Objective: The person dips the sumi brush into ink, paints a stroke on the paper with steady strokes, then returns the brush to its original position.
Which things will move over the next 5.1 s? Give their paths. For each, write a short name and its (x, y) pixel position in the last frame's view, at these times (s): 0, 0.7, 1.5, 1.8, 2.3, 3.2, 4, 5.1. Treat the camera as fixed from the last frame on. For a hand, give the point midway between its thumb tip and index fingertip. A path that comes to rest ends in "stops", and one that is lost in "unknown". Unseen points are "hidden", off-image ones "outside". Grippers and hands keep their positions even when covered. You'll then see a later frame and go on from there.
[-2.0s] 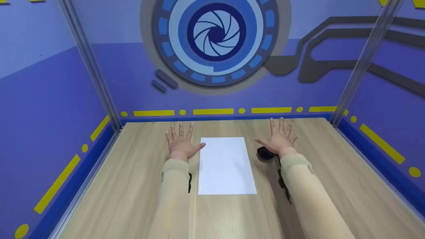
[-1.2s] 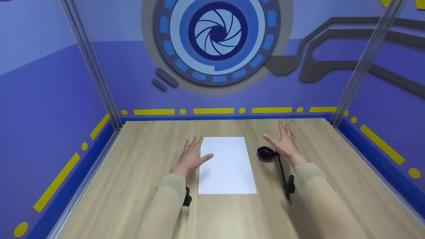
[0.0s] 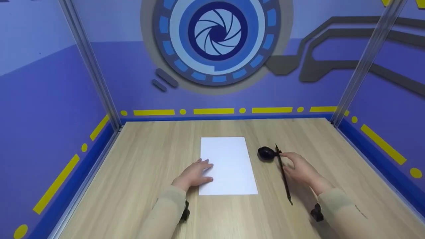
dark sumi brush: (283, 173) (284, 173) (284, 173) (282, 168) (296, 154) (298, 139) (296, 142) (292, 137)
right hand: (283, 162) (284, 173) (286, 175) (285, 169) (286, 146) (297, 139) (295, 143) (291, 138)

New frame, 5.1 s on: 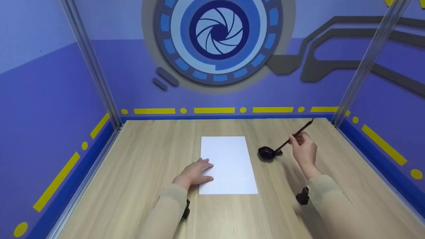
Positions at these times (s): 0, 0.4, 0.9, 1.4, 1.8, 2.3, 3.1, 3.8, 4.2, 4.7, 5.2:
dark sumi brush: (293, 137) (287, 134) (286, 135) (284, 133) (284, 135) (284, 133) (288, 133) (288, 133) (288, 135) stops
right hand: (292, 138) (286, 136) (285, 138) (284, 135) (283, 138) (284, 136) (286, 135) (287, 135) (285, 138) (288, 136) (290, 137)

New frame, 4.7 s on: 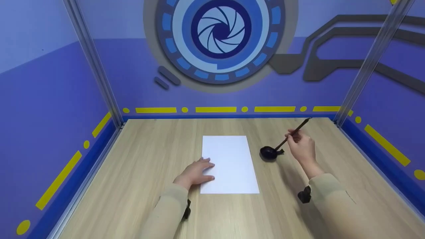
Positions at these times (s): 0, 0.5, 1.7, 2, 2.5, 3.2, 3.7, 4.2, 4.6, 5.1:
dark sumi brush: (292, 134) (293, 136) (292, 134) (292, 133) (293, 133) (295, 131) (297, 133) (296, 126) (284, 124) (265, 124)
right hand: (290, 136) (291, 137) (290, 136) (291, 135) (292, 134) (294, 132) (297, 134) (296, 126) (284, 124) (265, 125)

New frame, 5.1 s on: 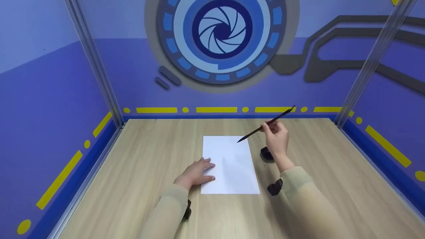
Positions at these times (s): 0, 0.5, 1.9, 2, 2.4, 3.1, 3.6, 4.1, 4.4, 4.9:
dark sumi brush: (266, 125) (248, 130) (232, 138) (233, 138) (235, 138) (241, 138) (246, 138) (250, 138) (253, 137) (258, 138)
right hand: (266, 125) (248, 130) (233, 139) (233, 139) (236, 140) (241, 139) (246, 140) (250, 139) (253, 139) (258, 140)

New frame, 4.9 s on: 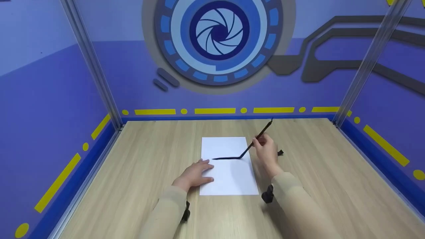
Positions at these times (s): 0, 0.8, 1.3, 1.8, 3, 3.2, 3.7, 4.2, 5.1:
dark sumi brush: (256, 139) (279, 131) (288, 130) (294, 131) (282, 166) (282, 168) (281, 170) (282, 171) (284, 173)
right hand: (256, 141) (283, 131) (291, 129) (291, 132) (282, 167) (284, 170) (283, 172) stops

